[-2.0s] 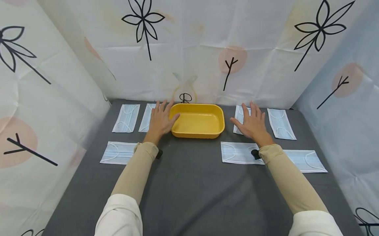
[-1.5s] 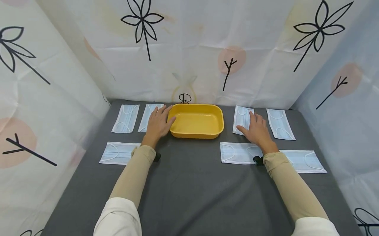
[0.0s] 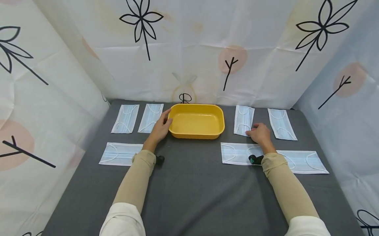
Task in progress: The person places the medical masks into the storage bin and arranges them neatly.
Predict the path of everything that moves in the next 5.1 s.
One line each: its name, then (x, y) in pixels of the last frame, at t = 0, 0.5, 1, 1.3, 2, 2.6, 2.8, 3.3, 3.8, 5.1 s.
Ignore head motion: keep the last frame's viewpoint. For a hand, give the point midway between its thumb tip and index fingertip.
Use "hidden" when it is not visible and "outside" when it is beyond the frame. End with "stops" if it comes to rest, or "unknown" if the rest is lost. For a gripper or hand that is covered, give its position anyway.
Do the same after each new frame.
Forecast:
light blue medical mask: (244, 121) (245, 122) (248, 122) (249, 123) (257, 118) (257, 113) (255, 110) (242, 107) (223, 108) (195, 118)
right hand: (251, 129) (252, 128) (253, 131) (258, 129) (269, 122) (271, 111) (269, 108) (260, 101) (238, 97) (205, 107)

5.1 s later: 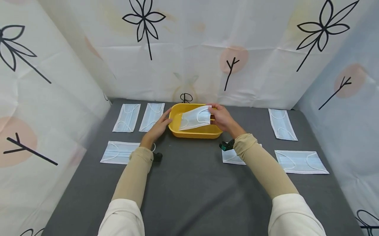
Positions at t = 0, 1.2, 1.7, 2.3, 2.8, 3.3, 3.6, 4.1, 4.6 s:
right hand: (206, 106) (199, 114) (196, 117) (197, 118) (207, 120) unknown

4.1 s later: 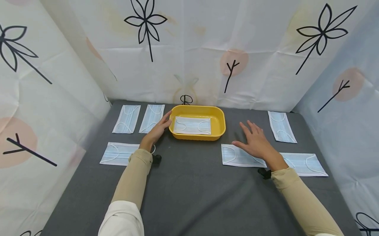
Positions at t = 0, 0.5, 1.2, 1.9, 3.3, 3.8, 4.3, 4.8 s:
light blue medical mask: (243, 156) (243, 156) (243, 156) (243, 156) (245, 148) (240, 133) (230, 123) (221, 114)
right hand: (237, 134) (245, 141) (251, 147) (254, 154) (257, 140) (258, 127) unknown

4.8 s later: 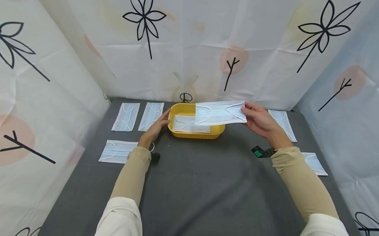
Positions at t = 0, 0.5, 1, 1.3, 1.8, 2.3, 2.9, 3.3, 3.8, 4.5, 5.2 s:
light blue medical mask: (220, 113) (208, 110) (198, 111) (194, 111) (189, 114) (189, 118) (190, 120) (191, 122) stops
right hand: (238, 104) (225, 101) (213, 101) (207, 102) (201, 104) (198, 108) (200, 111) (201, 110) (196, 113) (199, 114) (216, 116)

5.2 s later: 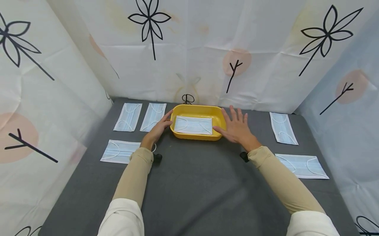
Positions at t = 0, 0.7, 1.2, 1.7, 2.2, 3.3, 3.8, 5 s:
light blue medical mask: (284, 128) (284, 128) (284, 128) (284, 128) (284, 128) (282, 127) (281, 127) (268, 112)
right hand: (218, 118) (238, 117) (256, 119) (273, 123) (286, 128) (288, 133) (289, 135) (284, 115)

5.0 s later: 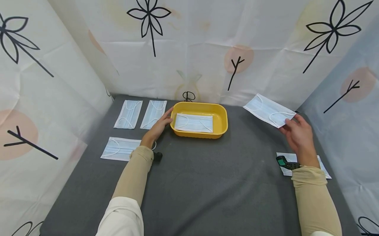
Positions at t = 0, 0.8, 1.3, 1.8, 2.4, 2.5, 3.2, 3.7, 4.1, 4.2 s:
light blue medical mask: (269, 111) (252, 105) (238, 102) (221, 105) (206, 107) (205, 108) (196, 111) (192, 114) (191, 116) (191, 117)
right hand: (287, 114) (273, 106) (259, 100) (242, 97) (225, 99) (223, 100) (212, 103) (207, 105) (204, 108) (204, 109)

